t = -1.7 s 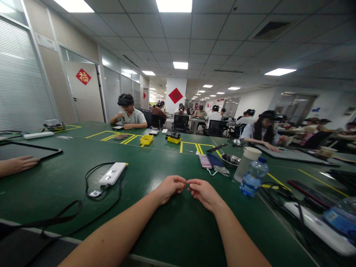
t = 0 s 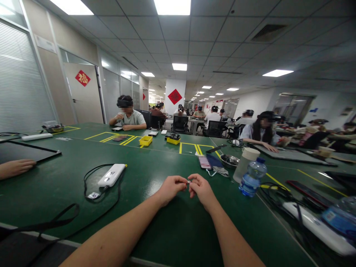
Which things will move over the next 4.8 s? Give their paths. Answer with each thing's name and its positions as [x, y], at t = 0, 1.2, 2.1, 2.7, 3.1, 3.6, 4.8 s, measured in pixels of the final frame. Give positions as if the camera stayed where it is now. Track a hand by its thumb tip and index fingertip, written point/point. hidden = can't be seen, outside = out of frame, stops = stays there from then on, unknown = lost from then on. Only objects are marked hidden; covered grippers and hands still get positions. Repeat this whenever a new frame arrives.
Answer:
left hand: [186, 187]/[189, 184] [185, 183]/[186, 180] [185, 185]/[186, 182] [186, 192]/[186, 184] [186, 191]/[187, 181] [185, 189]/[185, 181] [183, 182]/[182, 180]
right hand: [191, 184]/[189, 180] [187, 185]/[189, 182] [188, 186]/[188, 182] [188, 192]/[185, 187] [189, 188]/[184, 181] [189, 184]/[187, 182] [192, 180]/[192, 179]

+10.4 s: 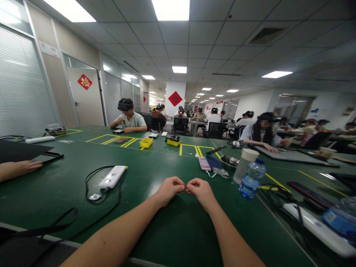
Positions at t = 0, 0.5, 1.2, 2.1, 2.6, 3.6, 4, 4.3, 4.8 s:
left hand: [186, 189]/[184, 187] [183, 190]/[182, 177] [184, 189]/[184, 185] [180, 181]/[183, 181] [184, 185]/[183, 182] [184, 187]/[184, 181] [183, 188]/[184, 179] [184, 188]/[183, 183] [184, 186]/[182, 183]

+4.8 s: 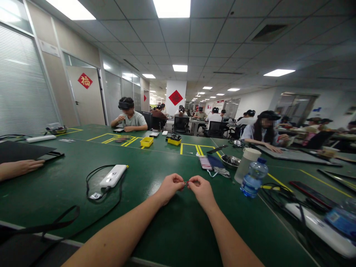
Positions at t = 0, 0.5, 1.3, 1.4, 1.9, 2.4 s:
left hand: [185, 185]/[183, 182] [185, 184]/[185, 181] [185, 186]/[188, 184] [186, 185]/[189, 182] [183, 180]/[184, 179] [177, 182]/[175, 186]
right hand: [189, 183]/[190, 182] [192, 182]/[192, 180] [192, 184]/[187, 179] [193, 185]/[187, 175] [193, 181]/[193, 178] [191, 181]/[190, 179]

